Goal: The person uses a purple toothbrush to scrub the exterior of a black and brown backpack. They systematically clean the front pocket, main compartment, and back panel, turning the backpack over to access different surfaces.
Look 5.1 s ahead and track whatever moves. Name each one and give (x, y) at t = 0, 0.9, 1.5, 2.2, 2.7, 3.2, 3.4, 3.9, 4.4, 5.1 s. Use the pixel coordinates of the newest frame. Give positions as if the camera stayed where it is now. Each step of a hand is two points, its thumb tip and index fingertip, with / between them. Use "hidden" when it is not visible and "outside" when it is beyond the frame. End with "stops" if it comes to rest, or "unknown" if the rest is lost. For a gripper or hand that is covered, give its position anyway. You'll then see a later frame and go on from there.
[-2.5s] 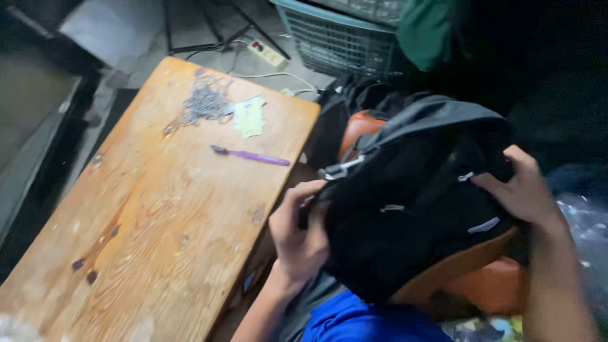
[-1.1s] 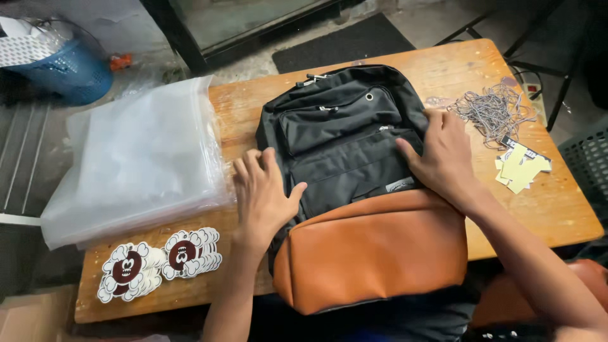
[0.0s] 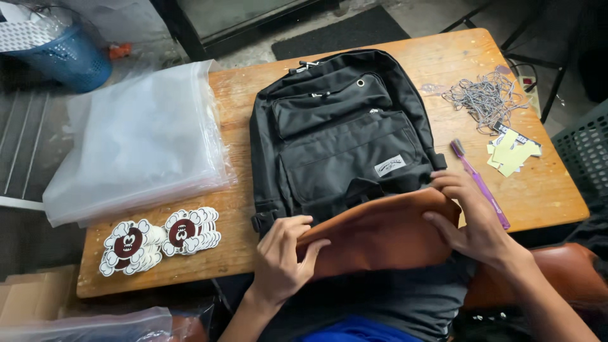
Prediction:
left hand: (327, 237)/(308, 230) (321, 247)/(301, 235) (318, 245)/(292, 231) (288, 245)/(284, 234) (296, 233)/(280, 230) (297, 222)/(278, 212) (298, 219)/(279, 201) (325, 230)/(322, 193) (343, 252)/(320, 193) (324, 223)/(324, 198)
right hand: (427, 214)/(438, 201) (425, 209)/(436, 200) (425, 218)/(430, 196) (432, 206)/(434, 190) (427, 200)/(439, 201) (410, 187)/(430, 196) (409, 187)/(428, 194) (400, 194)/(382, 177) (361, 252)/(363, 189) (484, 201)/(497, 186)

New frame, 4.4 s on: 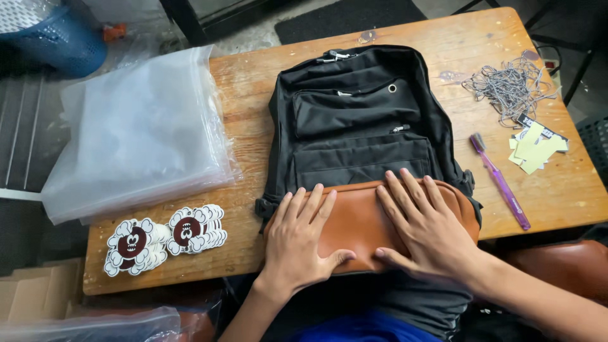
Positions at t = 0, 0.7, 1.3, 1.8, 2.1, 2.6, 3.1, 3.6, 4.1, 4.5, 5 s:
black and brown backpack: (366, 161) (377, 166) (367, 164) (365, 166) (369, 167) (371, 167) (371, 169) (371, 169) (373, 168) (387, 167) (379, 163)
purple toothbrush: (500, 181) (503, 178) (430, 212) (412, 268) (505, 185) (496, 222) (496, 225) (505, 244) (518, 279) (509, 242) (519, 251)
left hand: (357, 255)/(333, 192) (337, 224)/(338, 198) (314, 212)/(329, 196) (313, 212)/(328, 199) (316, 213)/(330, 200) (319, 215)/(333, 202) (320, 216)/(335, 204) (322, 218)/(336, 207) (320, 217)/(337, 204) (444, 215)/(455, 175) (429, 210)/(440, 193)
right hand: (375, 254)/(378, 189) (505, 198)/(520, 183) (459, 234)/(444, 211) (434, 276)/(415, 265) (525, 214)/(514, 187) (522, 242)/(497, 221) (521, 252)/(507, 226) (533, 273)/(515, 240) (554, 291)/(527, 280) (524, 267)/(514, 242) (536, 283)/(525, 253)

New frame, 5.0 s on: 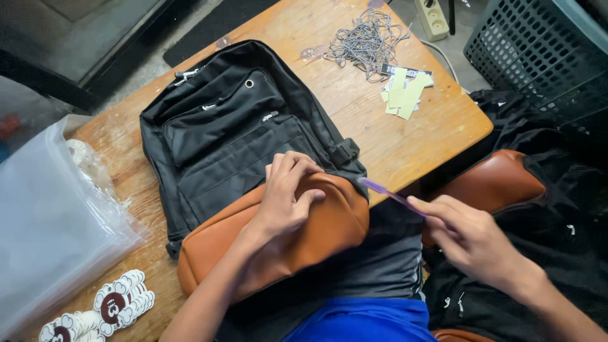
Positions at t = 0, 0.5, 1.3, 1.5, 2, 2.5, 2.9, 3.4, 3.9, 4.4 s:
purple toothbrush: (404, 202) (380, 207) (402, 267) (380, 229) (388, 259) (376, 247) (364, 221) (387, 219) (403, 234) (406, 235)
right hand: (430, 225)/(410, 201) (394, 224)/(380, 205) (420, 282)/(402, 263) (398, 247)/(382, 227) (397, 276)/(389, 257) (390, 270)/(380, 248) (376, 243)/(365, 224) (401, 238)/(391, 218) (415, 254)/(406, 233) (423, 258)/(409, 235)

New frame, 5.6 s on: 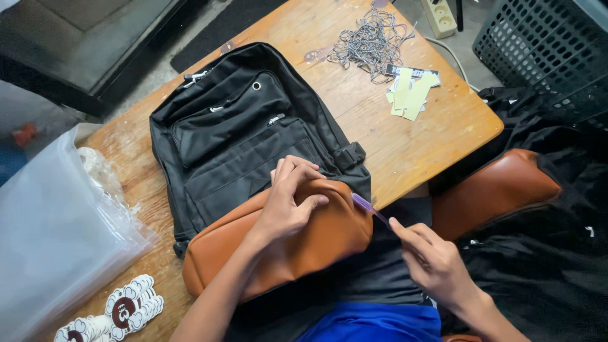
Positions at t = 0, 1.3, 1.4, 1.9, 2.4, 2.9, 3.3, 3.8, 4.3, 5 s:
black and brown backpack: (258, 173) (258, 175) (258, 173) (256, 173) (257, 171) (261, 173) (248, 188) (230, 194) (234, 186) (234, 196)
purple toothbrush: (386, 221) (385, 251) (391, 257) (382, 248) (366, 225) (406, 240) (337, 206) (228, 234) (338, 190) (246, 268)
left hand: (326, 197)/(321, 183) (326, 200)/(326, 187) (327, 200)/(325, 187) (325, 198)/(321, 185) (327, 198)/(320, 184) (330, 199)/(327, 180) (203, 257)/(186, 227) (190, 263)/(191, 257) (189, 263)/(193, 260) (190, 263)/(198, 256)
right hand: (406, 245)/(391, 222) (399, 273)/(386, 250) (408, 282)/(395, 261) (394, 270)/(383, 249) (380, 247)/(369, 226) (417, 257)/(412, 238) (358, 221)/(345, 204) (247, 229)/(245, 231) (386, 215)/(341, 187) (265, 265)/(247, 262)

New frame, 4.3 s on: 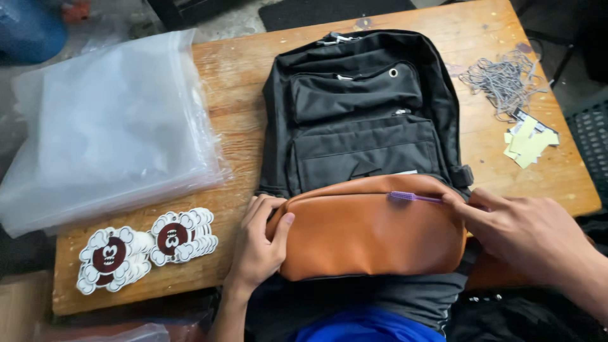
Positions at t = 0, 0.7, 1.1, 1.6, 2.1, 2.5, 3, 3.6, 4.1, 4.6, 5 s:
black and brown backpack: (366, 157) (362, 167) (353, 174) (352, 166) (356, 165) (365, 163) (373, 156) (377, 157) (375, 158) (378, 155) (383, 134)
purple toothbrush: (437, 200) (358, 242) (282, 207) (269, 239) (267, 270) (301, 194) (425, 141) (453, 174) (442, 178) (463, 227) (466, 249)
left hand: (288, 214)/(289, 213) (279, 214)/(286, 211) (269, 218)/(281, 210) (271, 218)/(278, 212) (272, 219)/(274, 222) (275, 212)/(286, 205) (300, 225)/(301, 198) (325, 235)/(312, 212) (332, 241)/(330, 187) (319, 238)/(336, 219) (315, 246)/(331, 249)
right hand: (481, 242)/(447, 199) (385, 247)/(364, 237) (299, 186)/(290, 195) (267, 216)/(274, 222) (270, 248)/(273, 249) (322, 174)/(321, 180) (421, 185)/(440, 151) (440, 236)/(454, 174) (434, 228)/(436, 173) (456, 225)/(462, 213) (473, 235)/(460, 216)

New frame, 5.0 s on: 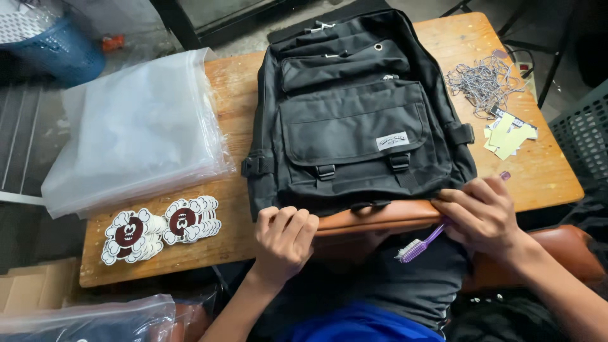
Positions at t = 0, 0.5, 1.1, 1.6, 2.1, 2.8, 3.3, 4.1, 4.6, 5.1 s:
black and brown backpack: (356, 125) (357, 135) (352, 137) (349, 140) (350, 144) (355, 145) (358, 148) (358, 144) (361, 149) (363, 144)
purple toothbrush: (439, 230) (436, 238) (346, 213) (401, 212) (394, 209) (480, 194) (486, 206) (371, 223) (504, 196) (468, 209)
left hand: (295, 217)/(311, 223) (312, 240)/(317, 237) (313, 246)/(312, 238) (319, 259)/(311, 253) (313, 251)/(310, 252) (311, 250)/(309, 254) (314, 253)/(306, 256) (319, 257)/(310, 254) (321, 249)/(309, 254) (425, 245)/(424, 182)
right hand: (443, 216)/(434, 201) (441, 220)/(452, 223) (365, 217)/(364, 207) (432, 201)/(432, 202) (412, 206)/(423, 200) (500, 188)/(521, 191) (506, 215)/(516, 216) (400, 232)/(400, 219) (482, 239)/(496, 194) (447, 223)/(458, 198)

